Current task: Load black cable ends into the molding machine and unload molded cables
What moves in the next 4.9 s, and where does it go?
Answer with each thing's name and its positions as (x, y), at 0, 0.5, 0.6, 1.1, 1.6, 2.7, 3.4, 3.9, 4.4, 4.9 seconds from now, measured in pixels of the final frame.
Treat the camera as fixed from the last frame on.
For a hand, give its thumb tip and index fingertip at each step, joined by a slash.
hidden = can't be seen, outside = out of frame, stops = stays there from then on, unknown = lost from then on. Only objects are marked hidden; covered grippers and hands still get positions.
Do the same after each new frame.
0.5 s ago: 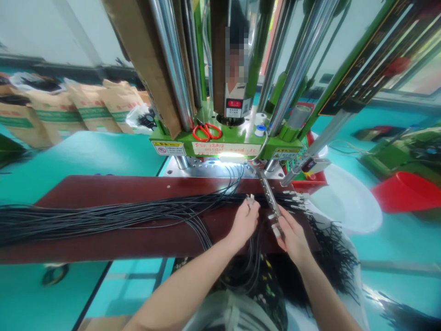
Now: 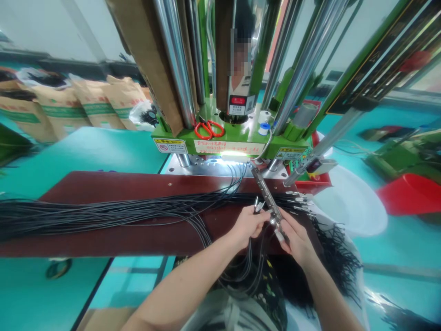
slotted metal fixture bar: (269, 201) (270, 202) (267, 201) (267, 202) (264, 204) (262, 207) (262, 208) (259, 208) (274, 208) (250, 185)
bunch of black cables with metal plugs: (256, 241) (255, 241) (254, 240) (254, 240) (253, 242) (253, 241) (252, 240) (250, 242) (261, 238) (258, 213)
left hand: (273, 211)/(264, 217) (257, 199)/(254, 206) (261, 202)/(258, 210) (261, 201)/(257, 211) (250, 197)/(250, 206) unknown
right hand: (281, 219)/(275, 207) (280, 218)/(276, 207) (279, 219)/(273, 208) (277, 220)/(272, 209) (274, 221)/(270, 209) (275, 222)/(269, 211) (275, 223)/(269, 212) (272, 228)/(266, 213) (285, 222)/(280, 211) (266, 190)/(261, 188)

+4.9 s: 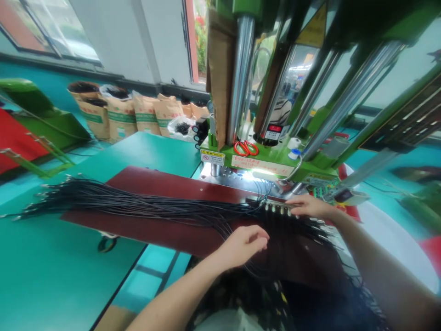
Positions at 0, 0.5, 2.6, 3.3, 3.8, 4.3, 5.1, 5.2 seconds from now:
slotted metal fixture bar: hidden hidden hidden hidden hidden hidden (263, 177) (267, 186)
bunch of black cables with metal plugs: (279, 234) (267, 230) (268, 225) stops
bunch of black cables with molded ends: (263, 190) (263, 190) (261, 187) (263, 190) (264, 183) (271, 191) (225, 218) (173, 164)
left hand: (265, 240)/(270, 242) (245, 199)/(246, 200) (271, 184)/(269, 180) (270, 183)/(269, 180) (271, 179)/(271, 176) (277, 175)/(282, 177) (228, 196)/(233, 201) (172, 149)/(172, 149)
right hand: (292, 212)/(286, 210) (279, 204)/(272, 202) unknown

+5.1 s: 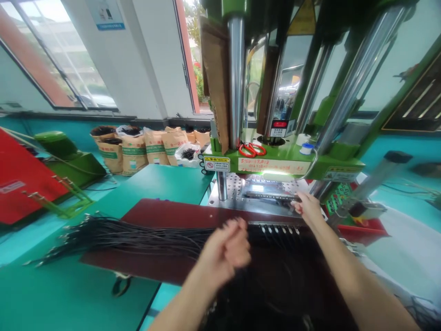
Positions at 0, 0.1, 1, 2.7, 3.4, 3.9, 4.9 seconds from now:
slotted metal fixture bar: (270, 196) (276, 205) (281, 210) stops
bunch of black cables with metal plugs: (284, 250) (284, 250) (282, 253) hidden (271, 212) (269, 212) (268, 214)
bunch of black cables with molded ends: (238, 248) (184, 197) (196, 194) (192, 193) stops
left hand: (237, 225)/(243, 230) (182, 183)/(182, 183) (192, 183)/(189, 185) unknown
right hand: (296, 191)/(296, 194) (300, 198)/(299, 201) (306, 228)/(292, 224) unknown

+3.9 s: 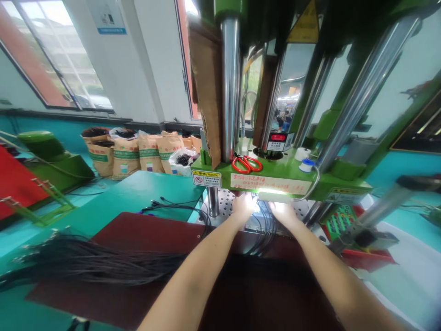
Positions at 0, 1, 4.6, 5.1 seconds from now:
bunch of black cables with metal plugs: (265, 230) (263, 232) (266, 241) (266, 241)
left hand: (254, 198)/(251, 198) (259, 202)/(259, 200) (176, 323)/(171, 309) (175, 325)/(170, 311)
right hand: (272, 202)/(269, 199) (264, 200)/(260, 199) outside/(359, 328) outside

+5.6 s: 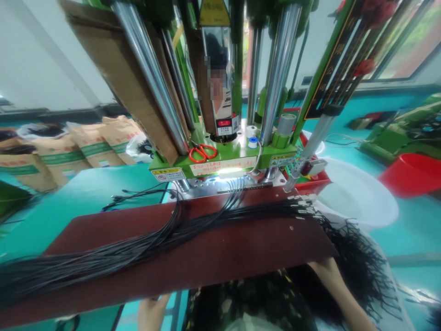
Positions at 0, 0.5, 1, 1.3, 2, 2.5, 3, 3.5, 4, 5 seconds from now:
bunch of black cables with metal plugs: hidden hidden hidden hidden (277, 208) (288, 201) (291, 200) (293, 202) (302, 223) (282, 268)
left hand: (173, 283)/(166, 276) (177, 316)/(172, 298) (260, 220)/(253, 206) (258, 212)/(258, 210) (264, 219)/(259, 223) (286, 204)/(282, 208) (285, 205)/(281, 207) (285, 203)/(280, 208) (295, 229)/(290, 238) (296, 247)/(298, 261)
right hand: (304, 252)/(304, 242) (310, 256)/(308, 244) (329, 249)/(326, 231) (337, 248)/(334, 230) (306, 213)/(303, 201) (306, 199)/(305, 194) (315, 195)/(319, 197) (315, 194)/(316, 197) (320, 203)/(310, 200) (282, 221)/(263, 217)

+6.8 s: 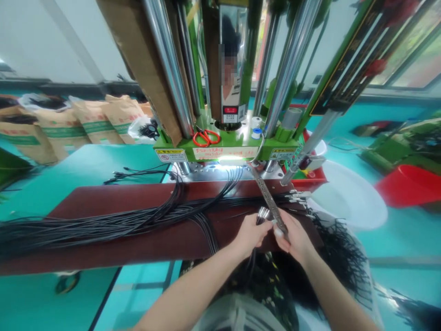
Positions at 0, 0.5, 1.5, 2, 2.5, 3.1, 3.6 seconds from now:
slotted metal fixture bar: (269, 201) (266, 198) (259, 200) (261, 200) (255, 205) stops
left hand: (275, 222)/(266, 225) (274, 223)/(265, 227) (268, 217)/(263, 226) (261, 211)/(257, 218) (264, 213)/(254, 222) (254, 208)/(248, 216) (254, 210)/(246, 219)
right hand: (280, 212)/(270, 209) (275, 216)/(268, 208) (271, 221)/(266, 209) (274, 217)/(268, 208) (268, 224)/(263, 212) stops

